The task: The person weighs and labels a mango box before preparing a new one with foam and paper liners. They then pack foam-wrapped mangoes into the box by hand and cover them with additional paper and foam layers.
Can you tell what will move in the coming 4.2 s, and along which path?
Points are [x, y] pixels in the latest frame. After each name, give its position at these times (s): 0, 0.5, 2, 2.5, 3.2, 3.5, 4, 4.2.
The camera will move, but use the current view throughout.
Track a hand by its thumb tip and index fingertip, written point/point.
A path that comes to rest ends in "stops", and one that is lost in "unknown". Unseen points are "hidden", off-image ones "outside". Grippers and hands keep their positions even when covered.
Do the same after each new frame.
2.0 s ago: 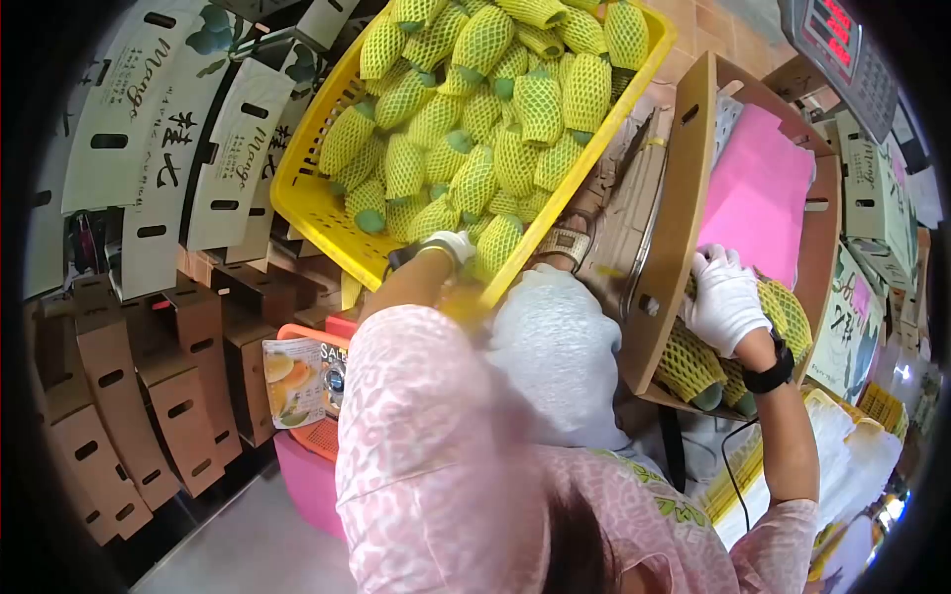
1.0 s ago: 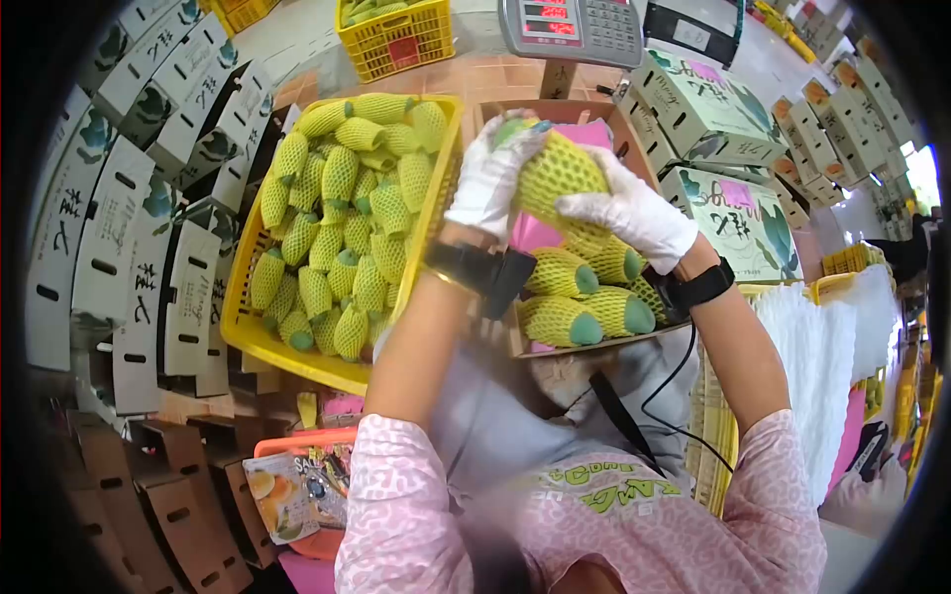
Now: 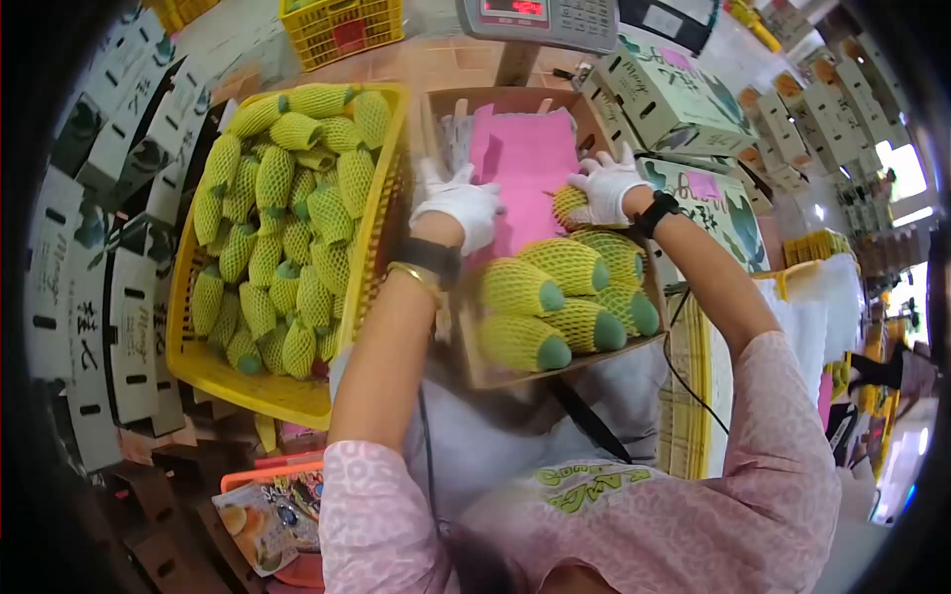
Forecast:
left hand: [480, 222]/[497, 209] [470, 236]/[472, 221] [463, 252]/[466, 228] [541, 319]/[551, 247] [542, 312]/[557, 248] [555, 308]/[562, 248] [318, 195]/[306, 210] [341, 194]/[327, 216]
right hand: [573, 218]/[572, 179] [499, 298]/[499, 260] [488, 292]/[489, 261] [629, 188]/[622, 168] [594, 223]/[586, 186] stops

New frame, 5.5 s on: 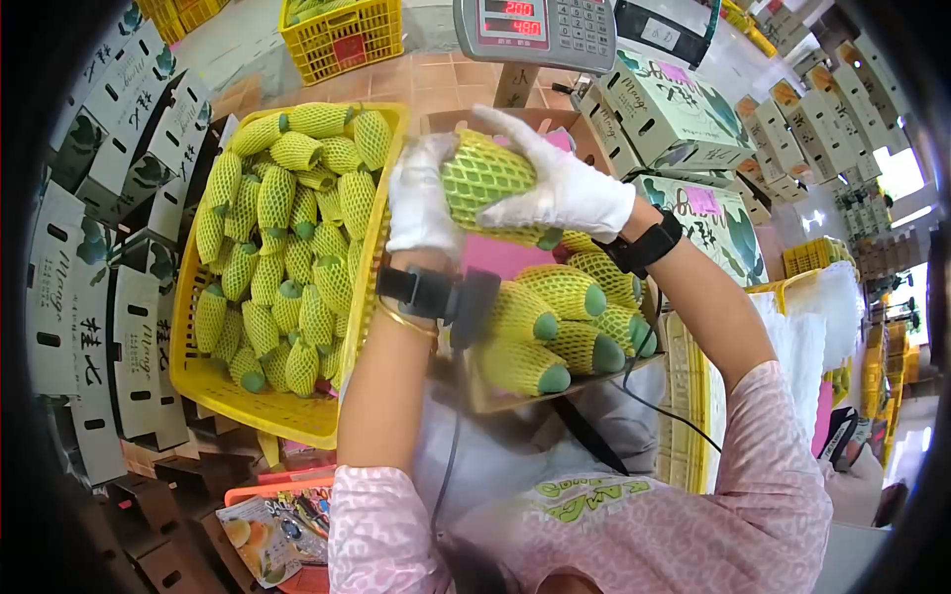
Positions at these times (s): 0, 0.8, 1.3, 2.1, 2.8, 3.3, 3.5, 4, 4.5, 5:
green mango in yellow foam net: [498, 189] [532, 243] [530, 243] [553, 245] stops
green mango in yellow foam net: hidden hidden [329, 290] [507, 172] [482, 255] [516, 254] [518, 258] [511, 259] stops
left hand: [447, 136]/[454, 133] [304, 313]/[282, 287] [338, 288]/[306, 273] [376, 129]/[374, 139] [369, 150]/[369, 155] [508, 256]/[529, 211] [515, 278]/[548, 239] [507, 270]/[536, 244] [295, 355]/[278, 333] [337, 314]/[299, 318]
right hand: [489, 216]/[478, 124] [539, 261]/[519, 231] [532, 257]/[516, 227] [513, 223]/[501, 153] [473, 271]/[477, 235] [657, 220]/[650, 199] [669, 300]/[667, 281] [657, 296]/[664, 280] [648, 289]/[654, 268] [646, 293]/[657, 267]

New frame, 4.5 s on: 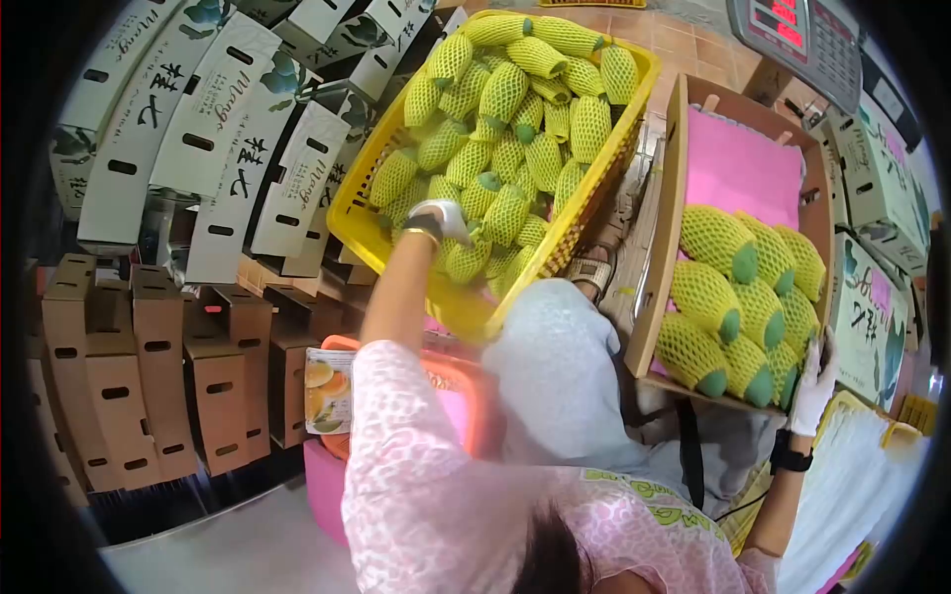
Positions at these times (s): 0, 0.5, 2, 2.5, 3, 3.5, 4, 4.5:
green mango in yellow foam net: hidden [504, 213] [708, 178] [707, 180] [712, 181] [726, 192] [738, 201] [733, 202]
green mango in yellow foam net: hidden hidden hidden hidden [473, 240] [642, 141] [795, 171] [772, 211]
left hand: [473, 241]/[463, 215] [527, 223]/[487, 211] [632, 97]/[625, 89] [476, 209]/[461, 193] [486, 240]/[477, 229] [623, 158]/[624, 67] [728, 197]/[764, 184] [736, 195]/[761, 184]
right hand: [814, 347]/[827, 330] [811, 350]/[830, 331] [708, 195]/[706, 152] [710, 195]/[704, 150] [737, 196]/[746, 145] [741, 164]/[702, 114] [794, 166]/[799, 144] [754, 202]/[745, 171]

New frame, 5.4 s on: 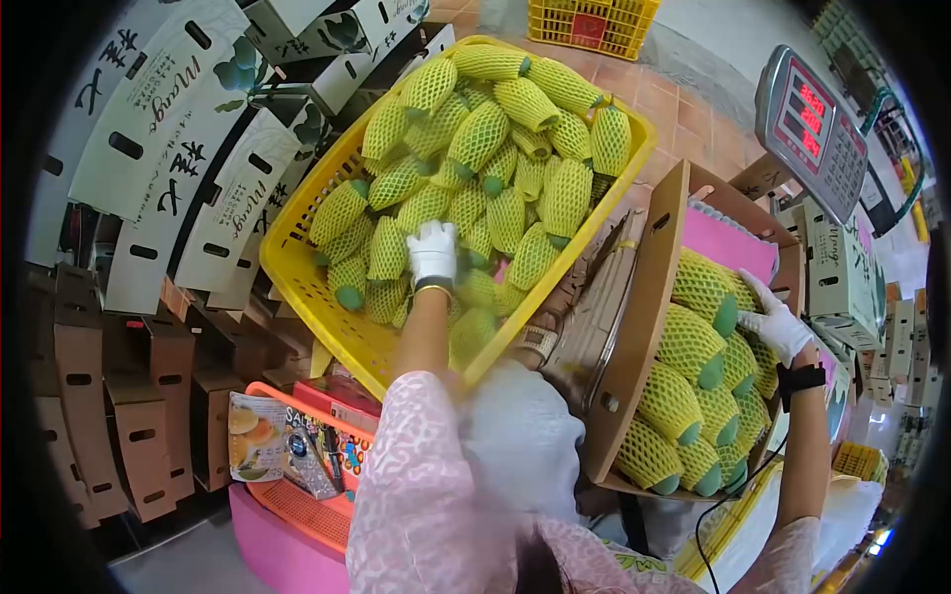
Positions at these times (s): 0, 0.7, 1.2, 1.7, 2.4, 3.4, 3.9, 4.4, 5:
green mango in yellow foam net: [739, 291] [743, 306] [743, 306] [746, 317] [746, 315] [744, 308] [738, 320] [741, 305] [741, 305]
green mango in yellow foam net: [428, 212] [469, 232] [859, 273] [784, 287] [771, 296] [771, 320] stops
left hand: [445, 242]/[445, 230] [442, 240]/[430, 194] [806, 266]/[792, 241] [738, 335]/[760, 308] [726, 330]/[755, 310] [738, 313]/[737, 267] [732, 336]/[737, 291] [809, 437]/[801, 424] [770, 525]/[776, 508]
right hand: [736, 318]/[742, 273] [770, 303]/[783, 256] [844, 299]/[873, 251] [776, 295]/[783, 256] [761, 307]/[765, 269] [766, 277]/[760, 262] [743, 300]/[740, 281] [825, 340]/[837, 327] [866, 449]/[893, 414]

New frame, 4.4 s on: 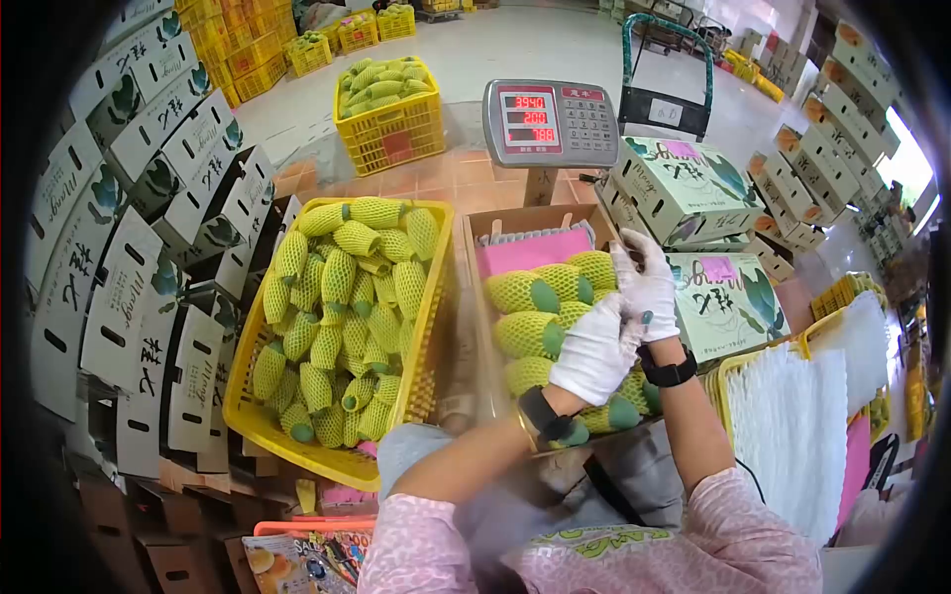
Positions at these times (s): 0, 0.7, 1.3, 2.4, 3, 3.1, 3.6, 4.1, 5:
green mango in yellow foam net: hidden [245, 324] [289, 247] [614, 332] [615, 334] [617, 334] [629, 348] stops
green mango in yellow foam net: hidden [337, 279] [337, 279] [340, 280] [346, 280] [382, 270] [577, 341] stops
left hand: [641, 318]/[628, 316] [633, 393]/[630, 380] [307, 255]/[277, 244] [366, 262]/[336, 253] [353, 282]/[322, 285] [380, 272]/[359, 264] [577, 330]/[549, 301] [345, 271]/[353, 270] [373, 291]/[368, 297]
right hand: [613, 250]/[624, 233] [685, 278]/[696, 234] [762, 335]/[774, 318] [626, 333]/[627, 314] [613, 364]/[639, 301] [612, 361]/[641, 301] [645, 351]/[665, 316] [672, 424]/[679, 423] [657, 421]/[668, 412]

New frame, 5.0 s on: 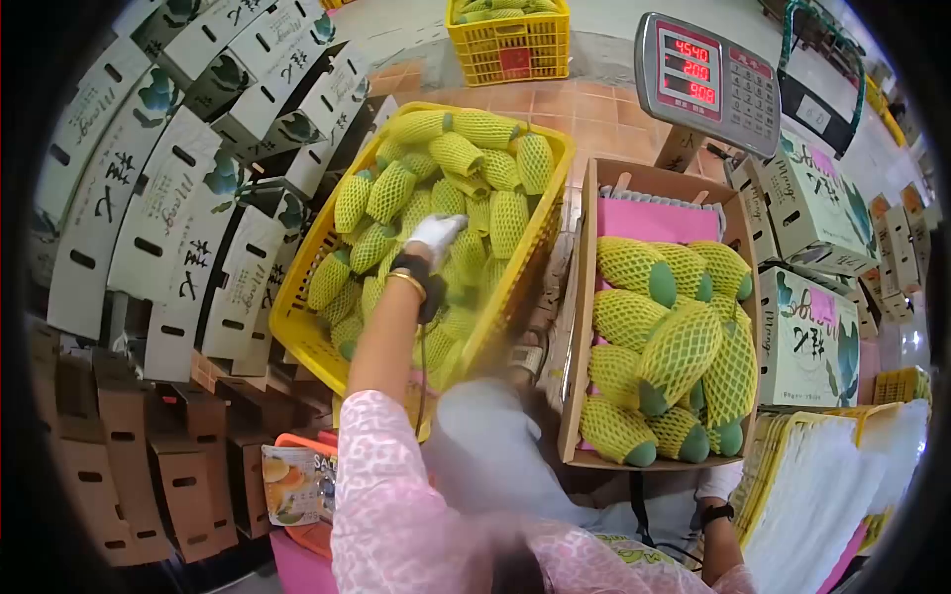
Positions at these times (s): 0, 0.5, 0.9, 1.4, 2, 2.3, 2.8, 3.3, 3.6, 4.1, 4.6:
green mango in yellow foam net: [730, 374] [730, 374] [730, 374] [730, 374] [730, 374] [725, 365] [781, 263] [703, 224] [697, 227] [719, 223] hidden
green mango in yellow foam net: [450, 208] [488, 226] [591, 254] [636, 292] [636, 292] [636, 292] [636, 292] [636, 292] [636, 292] [656, 274] [694, 197]
left hand: [464, 217]/[457, 221] [481, 205]/[486, 205] [600, 242]/[598, 212] [541, 173]/[548, 165] [457, 156]/[471, 154] [482, 147]/[497, 143] [628, 234]/[622, 211] [596, 263]/[597, 219] [594, 260]/[596, 220] [656, 304]/[635, 225] [660, 222]/[619, 162]
right hand: [713, 447]/[726, 442] [716, 449]/[723, 441] [719, 447]/[733, 437] [723, 451]/[737, 441] [774, 434]/[777, 428] [717, 401]/[763, 351] [783, 299]/[786, 233] [713, 240]/[696, 203] [696, 237]/[704, 208] [728, 249]/[737, 187] [716, 198]/[673, 154]

